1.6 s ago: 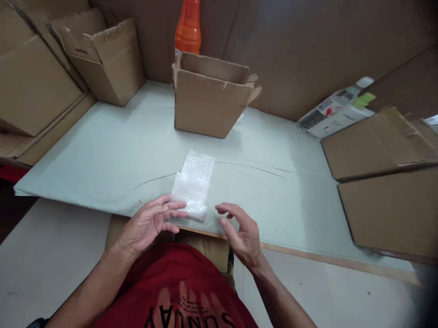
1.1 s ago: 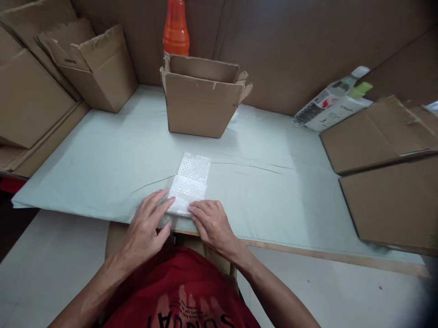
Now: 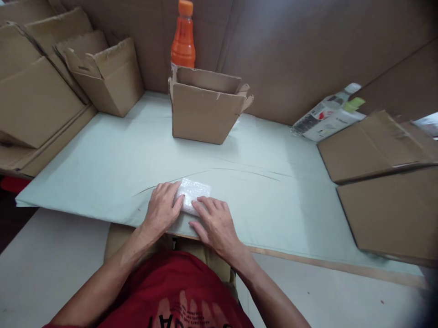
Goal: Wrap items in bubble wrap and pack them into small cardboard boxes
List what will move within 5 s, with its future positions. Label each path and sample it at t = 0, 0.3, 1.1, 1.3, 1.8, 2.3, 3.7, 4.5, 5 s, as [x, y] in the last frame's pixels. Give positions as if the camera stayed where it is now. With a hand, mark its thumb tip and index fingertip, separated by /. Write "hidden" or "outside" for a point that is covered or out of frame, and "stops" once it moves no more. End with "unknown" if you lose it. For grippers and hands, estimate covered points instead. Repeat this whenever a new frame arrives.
bubble wrap piece: [194, 194] [188, 200] [194, 205] [202, 209] [263, 140] [264, 111] [237, 133] [268, 176] [266, 174]
small cardboard box with white carton: [205, 107] [205, 107] [205, 107] [205, 107] [212, 105] [209, 138] [209, 135] [236, 168] [238, 171]
left hand: [180, 196]/[181, 184] [180, 207]/[175, 192] [187, 214]/[190, 193] [191, 217]/[199, 196] [201, 98]/[209, 91] [194, 144]/[202, 152] [175, 161]/[177, 134] [200, 174]/[197, 162] [200, 178]/[190, 167]
right hand: [195, 214]/[192, 201] [194, 207]/[192, 197] [196, 210]/[195, 194] [203, 213]/[201, 202] [268, 141]/[275, 137] [263, 109]/[273, 102] [277, 132]/[265, 131] [255, 200]/[261, 191] [259, 203]/[256, 181]

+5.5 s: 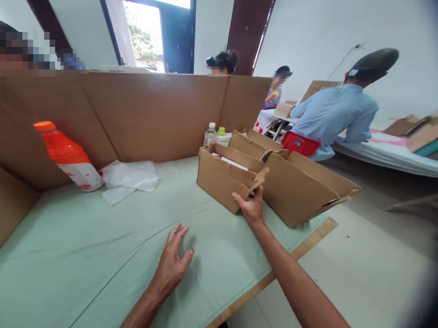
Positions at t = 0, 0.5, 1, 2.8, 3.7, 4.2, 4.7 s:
small cardboard box with white carton: [228, 178] [232, 159] [227, 158] stops
small cardboard box with red snack packs: [12, 202] [12, 202] [12, 202] [10, 294] [99, 209] [82, 220] [66, 231]
bubble wrap piece: hidden hidden [132, 174] [132, 174] [132, 174] [132, 174] [142, 177]
left hand: [189, 248]/[188, 229] [187, 256]/[192, 247] [191, 257]/[196, 244] outside [96, 252]/[85, 251] unknown
right hand: [232, 192]/[251, 180] [227, 189]/[239, 181] [212, 204]/[213, 195] [130, 260]/[125, 240] [148, 199]/[149, 202] [147, 184]/[145, 182] [152, 166]/[161, 171]

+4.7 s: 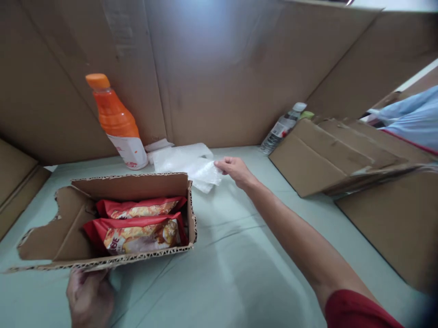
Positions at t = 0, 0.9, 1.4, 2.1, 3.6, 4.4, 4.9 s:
small cardboard box with red snack packs: [120, 226] [135, 232] [167, 217] [145, 225] stops
bubble wrap piece: [203, 171] [251, 249] [251, 249] [242, 238] [251, 312] outside outside
left hand: [104, 260]/[96, 263] [112, 260]/[103, 249] [142, 253]/[133, 244] [117, 251]/[108, 238] unknown
right hand: [215, 158]/[223, 166] [207, 250]/[206, 217] [209, 243]/[213, 228] [250, 226]/[248, 225] [280, 273]/[275, 252] [235, 308]/[222, 288] outside

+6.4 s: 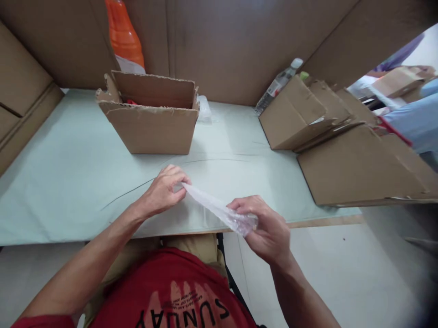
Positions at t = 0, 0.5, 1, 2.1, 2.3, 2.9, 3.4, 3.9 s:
bubble wrap piece: [216, 208] [176, 199] [177, 202] [174, 211] [173, 205] [173, 211] [175, 207] [221, 125]
left hand: [184, 186]/[190, 186] [152, 234]/[172, 207] [166, 228]/[174, 225] [163, 220]/[171, 206] [164, 209]/[166, 197] [162, 216]/[154, 190] [160, 202]/[158, 183] [131, 126]/[141, 116]
right hand: [237, 217]/[236, 218] [172, 232]/[167, 237] [191, 230]/[183, 217] [183, 215]/[176, 212] [182, 203]/[181, 197] [177, 210]/[182, 204] [183, 205]/[181, 201] [229, 127]/[230, 115]

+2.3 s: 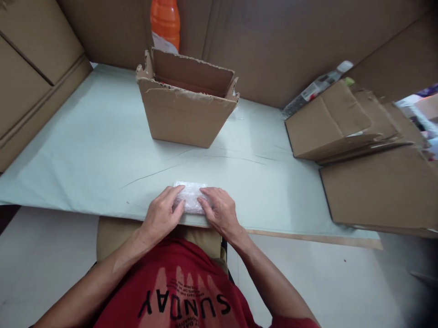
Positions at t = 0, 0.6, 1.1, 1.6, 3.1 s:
bubble wrap piece: [190, 198] [190, 203] [194, 200] [264, 123] [186, 110]
left hand: [181, 200]/[185, 188] [179, 206]/[173, 180] [180, 193]/[178, 173] [165, 110]/[178, 101] [165, 113]/[175, 107]
right hand: [200, 197]/[198, 191] [194, 203]/[199, 197] [203, 200]/[199, 195] [273, 126]/[277, 113] [199, 112]/[197, 115]

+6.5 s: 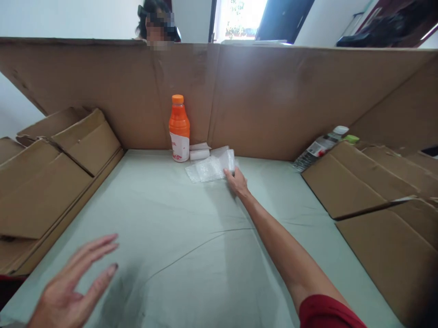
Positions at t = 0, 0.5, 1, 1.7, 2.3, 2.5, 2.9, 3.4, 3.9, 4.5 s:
small cardboard box with white and blue snack bags: [38, 191] [16, 191] [101, 224] [175, 230] [180, 202] [178, 202] [185, 198] [194, 206] stops
bubble wrap piece: [212, 167] [222, 167] [222, 167] [222, 167] [222, 167] [227, 169] [288, 181] [274, 276] outside [270, 265]
left hand: [112, 268]/[116, 247] [14, 161]/[2, 157] [103, 231]/[111, 231] [147, 261]/[140, 243] [171, 230]/[160, 222] [172, 232]/[161, 223] [176, 227]/[165, 214] outside/[228, 314] outside [164, 258]/[155, 239]
right hand: [229, 168]/[233, 168] [239, 210]/[243, 200] [238, 209]/[241, 200] [218, 273]/[217, 236] [247, 187]/[241, 170] [238, 168]/[233, 163] [307, 167]/[297, 172] [330, 282]/[314, 285] [297, 316]/[298, 319] [284, 254]/[278, 239]

